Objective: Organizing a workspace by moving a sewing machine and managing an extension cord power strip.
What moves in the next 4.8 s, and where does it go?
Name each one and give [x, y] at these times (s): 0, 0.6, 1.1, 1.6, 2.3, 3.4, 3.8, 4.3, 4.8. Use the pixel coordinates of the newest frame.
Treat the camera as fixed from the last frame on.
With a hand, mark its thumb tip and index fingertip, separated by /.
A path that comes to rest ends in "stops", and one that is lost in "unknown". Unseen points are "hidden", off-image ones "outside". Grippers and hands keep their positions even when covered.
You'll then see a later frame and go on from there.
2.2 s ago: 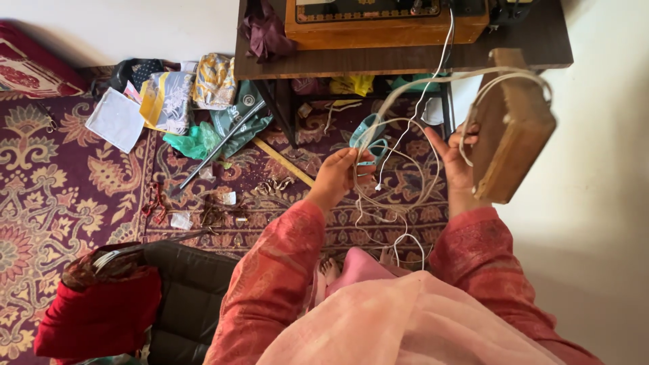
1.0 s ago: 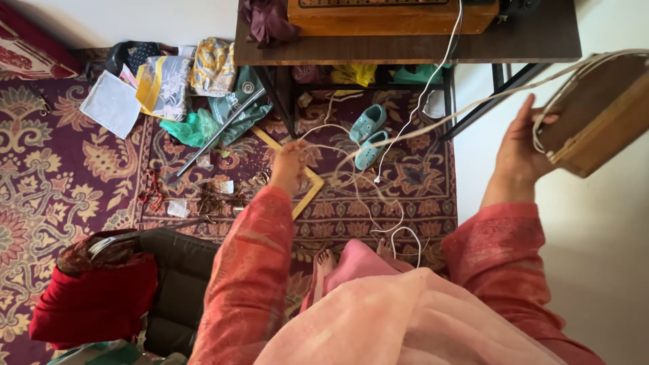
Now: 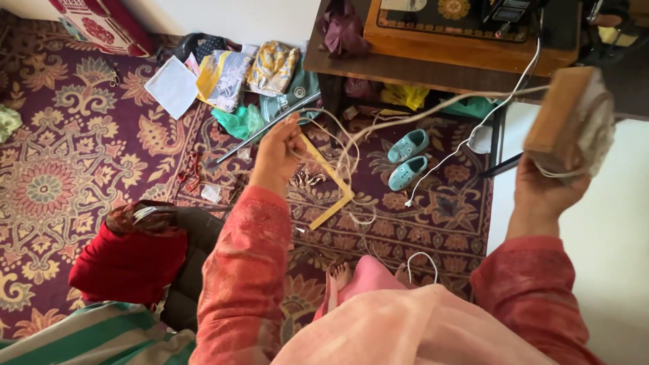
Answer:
wooden power strip board: [568, 122] [544, 137] [617, 110] [614, 99] [592, 90] [590, 77] stops
white extension cord: [347, 147] [330, 156] [344, 164] [364, 160] [372, 147] [376, 172] [394, 185] [413, 141] [406, 150]
left hand: [290, 118]/[294, 118] [238, 161]/[241, 153] [276, 161]/[278, 153] [293, 154]/[297, 146] [310, 144]/[313, 135] [339, 138]/[342, 127] [352, 132]/[356, 130] [361, 138]/[371, 131] [376, 141]/[385, 148]
right hand: [585, 159]/[575, 134] [561, 169]/[546, 151] [630, 131]/[613, 127] [626, 109]/[634, 104] [611, 96]/[622, 93] [378, 169]/[372, 176] [399, 178]/[395, 184] [429, 152]/[425, 155] [429, 162]/[421, 165]

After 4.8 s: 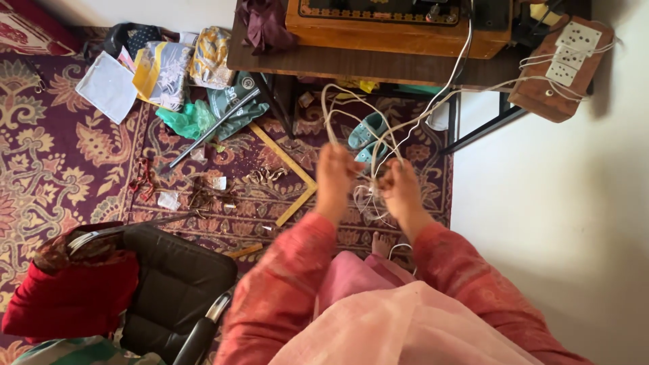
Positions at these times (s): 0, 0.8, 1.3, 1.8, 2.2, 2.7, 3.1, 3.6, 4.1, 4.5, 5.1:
wooden power strip board: [563, 68] [563, 68] [563, 68] [563, 68] [563, 68] [563, 68] [563, 68] [563, 68] [563, 68] [563, 68] outside
white extension cord: [373, 152] [380, 148] [360, 170] [377, 140] [356, 146] [333, 182] [292, 201] [323, 210] [335, 190] [441, 172] [516, 131]
left hand: [339, 147]/[349, 154] [234, 128]/[251, 135] [326, 148]/[331, 147] [307, 183]/[306, 184] [283, 159]/[289, 168] [225, 147]/[239, 153] [59, 166]/[58, 171] [78, 159]/[74, 165] [163, 128]/[164, 132] [318, 141]/[318, 136] [532, 86]/[514, 86]
right hand: [399, 161]/[391, 165] [423, 146]/[418, 157] [352, 172]/[372, 124] [462, 80]/[459, 95] [405, 122]/[425, 102] [358, 202]/[360, 200] [417, 203]/[427, 197] [451, 201]/[452, 205] [398, 219]/[398, 221] [459, 197]/[459, 192] [589, 101]/[572, 105]

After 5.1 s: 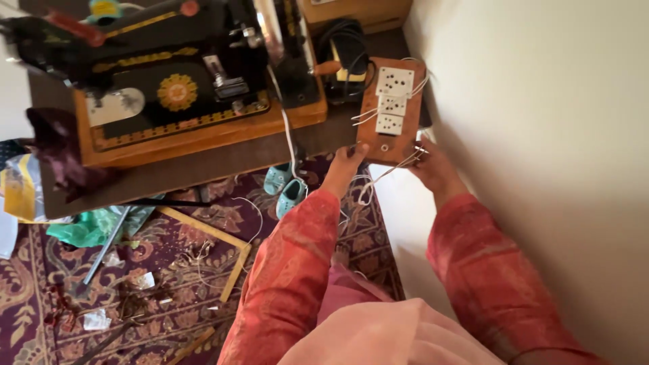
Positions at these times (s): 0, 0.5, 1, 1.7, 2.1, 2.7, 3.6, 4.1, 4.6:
wooden power strip board: [391, 109] [388, 143] [188, 324] outside outside outside outside outside outside
white extension cord: [380, 180] [412, 217] [283, 256] [187, 303] [166, 311] [170, 245] [140, 280] [143, 267] [113, 247]
left hand: [365, 148]/[356, 146] [354, 183]/[346, 172] [246, 269]/[247, 250] [148, 348]/[151, 322] outside [210, 298]/[217, 292] [129, 334]/[148, 334] [141, 315]/[154, 311] [150, 339]/[151, 327]
right hand: [423, 138]/[414, 143] [428, 166]/[423, 172] [301, 247]/[305, 244] [194, 296]/[202, 259] [196, 298]/[203, 260] [179, 297]/[167, 283] [190, 261]/[180, 268] [179, 277]/[179, 266] [178, 242]/[177, 207]

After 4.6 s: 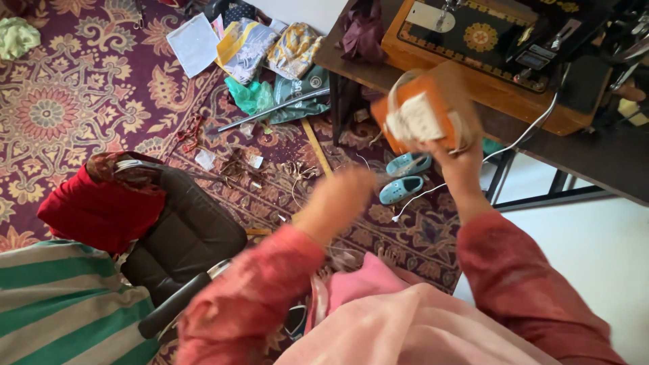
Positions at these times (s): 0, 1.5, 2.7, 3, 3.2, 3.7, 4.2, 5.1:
wooden power strip board: [426, 112] [395, 170] [450, 106] [401, 172] [396, 198] [428, 125] [417, 136] [455, 115]
white extension cord: [404, 112] [405, 144] [440, 103] [400, 178] [401, 180] [414, 127] [405, 139] [443, 119]
left hand: [360, 191]/[364, 183] [357, 137]/[352, 141] [400, 196]/[397, 181] [375, 161]/[366, 153] [356, 145]/[349, 147] [397, 199]/[395, 194] [380, 183]/[378, 181] [362, 184]/[376, 174]
right hand: [428, 145]/[454, 121] [457, 164]/[434, 154] [472, 143]/[480, 127] [443, 171]/[439, 156] [457, 182]/[430, 168] [453, 162]/[464, 141] [452, 154]/[453, 136] [471, 144]/[498, 125]

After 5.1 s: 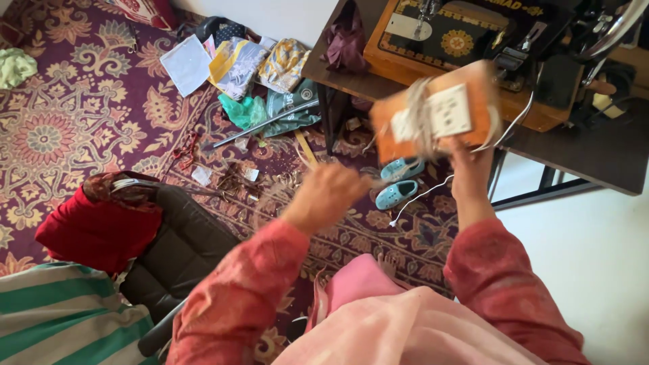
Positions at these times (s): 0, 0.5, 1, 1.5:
wooden power strip board: [434, 114] [393, 173] [436, 128] [498, 199]
white extension cord: [421, 119] [402, 161] [421, 129] [491, 205]
left hand: [349, 188]/[361, 177] [363, 165]/[359, 162] [395, 191]/[395, 187] [481, 238]/[482, 215]
right hand: [452, 140]/[477, 120] [447, 176]/[425, 164] [462, 164]/[476, 143] [545, 214]/[537, 199]

